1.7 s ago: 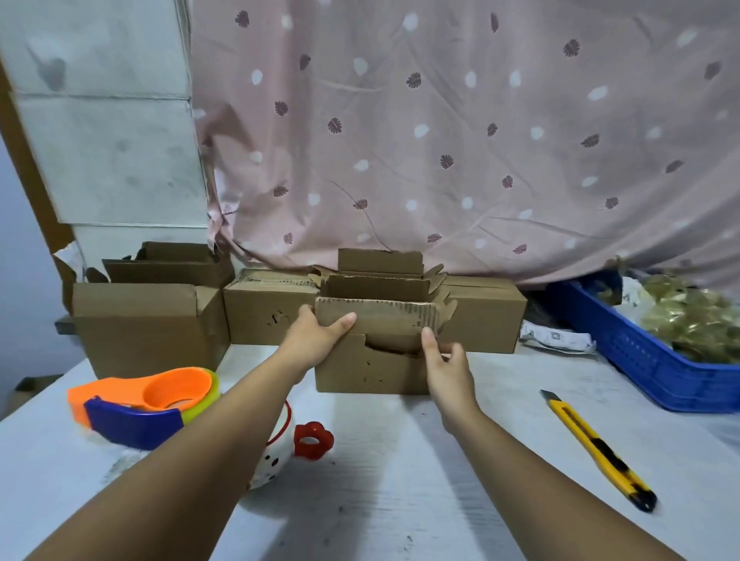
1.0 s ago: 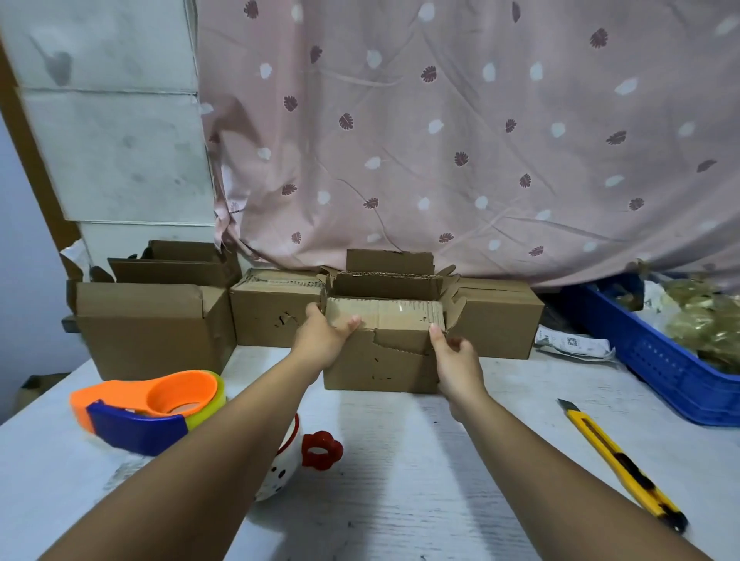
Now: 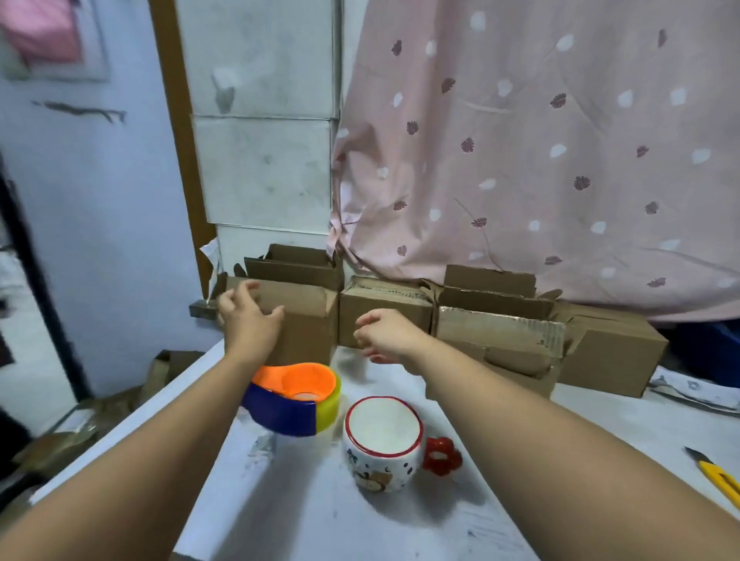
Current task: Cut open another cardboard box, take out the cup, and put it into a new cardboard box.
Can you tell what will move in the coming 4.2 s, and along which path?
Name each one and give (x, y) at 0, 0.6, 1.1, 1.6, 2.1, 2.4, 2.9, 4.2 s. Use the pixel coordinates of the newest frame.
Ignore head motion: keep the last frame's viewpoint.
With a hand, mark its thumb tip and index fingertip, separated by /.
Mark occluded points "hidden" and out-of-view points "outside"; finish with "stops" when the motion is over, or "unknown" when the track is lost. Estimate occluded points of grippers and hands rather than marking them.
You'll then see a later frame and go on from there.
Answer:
plain cardboard box: (287, 320) (278, 311) (315, 277) (523, 355) (616, 494) (587, 493) (584, 494) (572, 483)
left hand: (278, 302)/(257, 281) (238, 301)/(223, 295) (256, 263)/(241, 251) (396, 292)/(424, 302) (494, 403)/(490, 380) (482, 382)/(494, 360) (489, 409)/(496, 410) (609, 494)/(583, 444)
right hand: (358, 336)/(351, 331) (311, 326)/(331, 294) (354, 272)/(378, 252) (605, 344)/(606, 308) outside/(661, 427) (655, 480)/(625, 437) (681, 522)/(623, 481) (646, 459)/(630, 451)

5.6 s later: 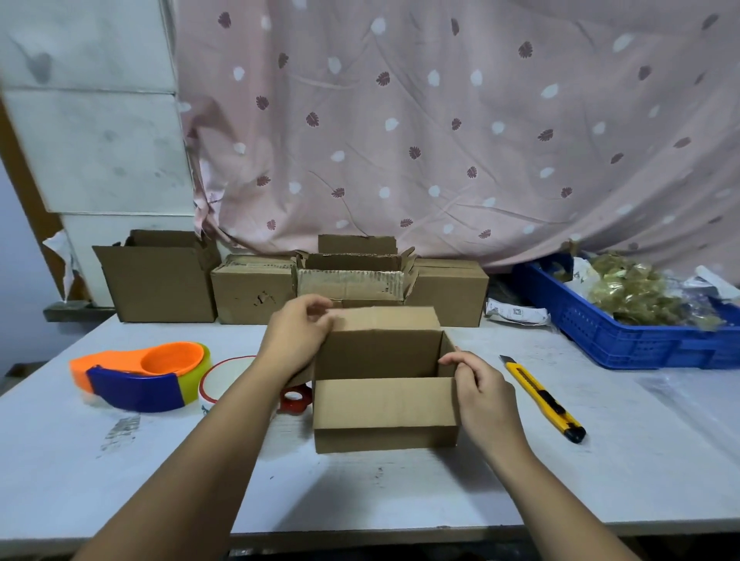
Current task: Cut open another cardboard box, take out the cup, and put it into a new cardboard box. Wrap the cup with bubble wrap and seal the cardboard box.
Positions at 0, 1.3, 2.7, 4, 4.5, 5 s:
plain cardboard box: (384, 387) (385, 383) (383, 392) (383, 384) (368, 384) (368, 384)
white cup with red rim and flower handle: (225, 381) (230, 258) (398, 358) (391, 366) stops
left hand: (335, 309)/(336, 302) (275, 283)/(229, 196) (409, 364)/(410, 336) (372, 331)/(372, 334) (617, 383)/(642, 367) (635, 444)/(660, 423)
right hand: (461, 362)/(437, 361) (460, 363)/(437, 361) (447, 360)/(433, 364) (452, 350)/(445, 327) (617, 384)/(601, 371) (714, 424)/(723, 395)

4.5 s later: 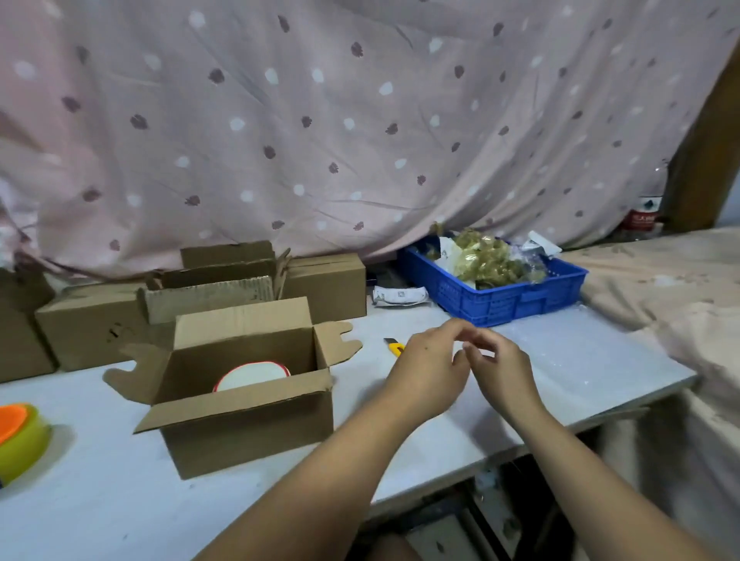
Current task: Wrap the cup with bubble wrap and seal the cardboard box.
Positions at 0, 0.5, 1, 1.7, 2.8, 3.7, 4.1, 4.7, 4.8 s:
bubble wrap sheet: (578, 350) (578, 350) (551, 299) (413, 334) (407, 339) (392, 340) (409, 366) (420, 363) (420, 363)
left hand: (456, 345)/(474, 327) (488, 393)/(505, 369) (469, 376)/(489, 365) (383, 355)/(382, 349) (388, 359)/(387, 353) (385, 339)/(404, 348) (402, 358)/(407, 349) (408, 367)/(416, 352) (405, 370)/(414, 353)
right hand: (466, 345)/(453, 336) (545, 360)/(550, 335) (557, 318)/(553, 311) (461, 314)/(446, 313) (442, 353)/(450, 308) (392, 392)/(389, 369) (417, 356)/(428, 331) (439, 357)/(424, 337) (435, 363)/(422, 340)

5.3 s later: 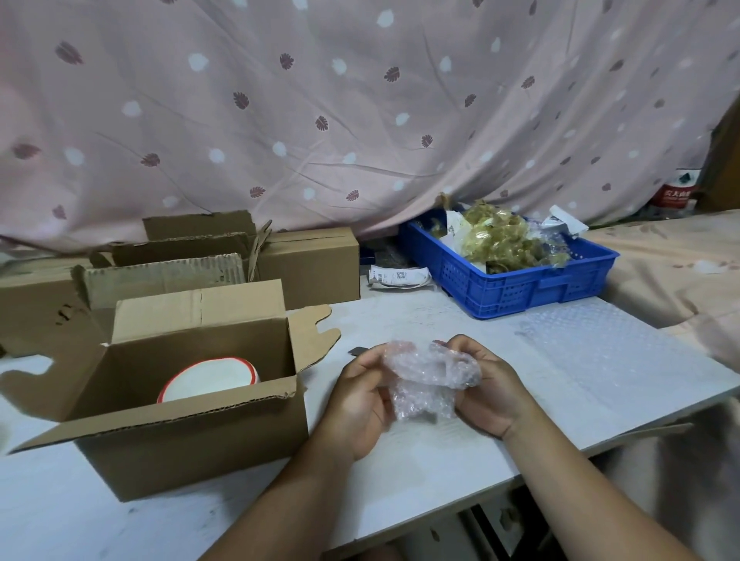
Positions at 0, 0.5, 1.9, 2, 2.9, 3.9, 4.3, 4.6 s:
white cup with red rim and flower handle: (208, 379) (208, 379) (208, 379) (205, 380) (191, 379) (184, 379) stops
bubble wrap sheet: (425, 376) (465, 382) (100, 361) (121, 359) (115, 401) hidden hidden (167, 371)
left hand: (393, 373)/(414, 349) (455, 336)/(457, 366) (117, 360)/(141, 333) (123, 371)/(151, 341) (147, 396)/(164, 391) (152, 375)/(178, 367) (170, 374)/(174, 368) (174, 380)/(180, 356)
right hand: (447, 375)/(449, 361) (464, 357)/(477, 349) (182, 346)/(175, 345) (204, 366)/(188, 369) (213, 375)/(203, 373) (209, 380)/(197, 380) (203, 383)/(198, 381) (203, 381)/(197, 382)

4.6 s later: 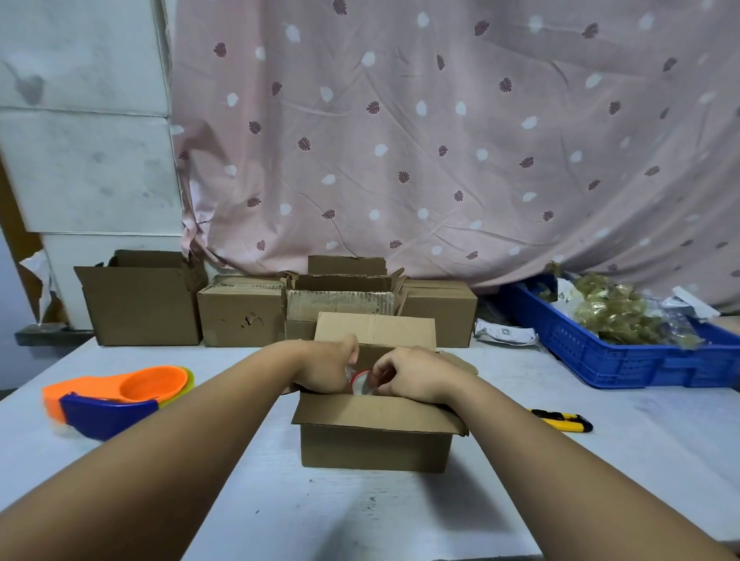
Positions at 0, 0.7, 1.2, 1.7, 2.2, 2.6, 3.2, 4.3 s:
bubble wrap sheet: (349, 376) hidden hidden (328, 380) (328, 380) (328, 380) (328, 380) hidden
left hand: (350, 384)/(353, 366) (345, 374)/(343, 369) (360, 383)/(358, 371) (310, 327)/(322, 309) (319, 368)/(327, 364) (305, 376)/(302, 353) (299, 373)/(307, 351) (308, 374)/(327, 354)
right hand: (371, 389)/(364, 390) (370, 390)/(363, 388) (369, 389)/(364, 391) (374, 388)/(365, 385) (390, 382)/(360, 388) (385, 360)/(367, 369) (482, 338)/(479, 339) (458, 368)/(425, 355)

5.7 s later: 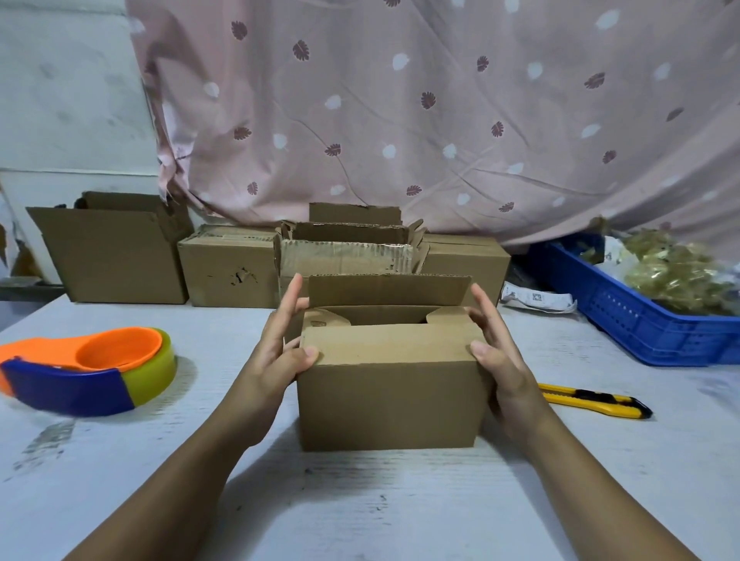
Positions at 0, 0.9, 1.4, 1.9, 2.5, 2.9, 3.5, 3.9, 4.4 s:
plain cardboard box: (390, 374) (393, 379) (365, 382) (327, 397) (300, 393) (300, 396) (298, 397) (296, 420) (296, 420)
orange and blue tape dispenser: (87, 370) (87, 370) (87, 370) (87, 370) (103, 371) (114, 367) (97, 351) (189, 278) (366, 297)
left hand: (312, 354)/(304, 273) (315, 358)/(352, 329) (294, 352)/(326, 327) (246, 361)/(272, 327) (63, 391)/(52, 351) (11, 410)/(71, 345) (80, 379)/(85, 332) (151, 305)/(167, 250) (294, 311)/(326, 253)
right hand: (471, 350)/(466, 284) (476, 346)/(448, 326) (452, 344)/(422, 335) (402, 341)/(380, 337) (266, 361)/(295, 354) (267, 360)/(294, 353) (259, 362)/(286, 345) (264, 318)/(306, 240) (365, 258)/(340, 256)

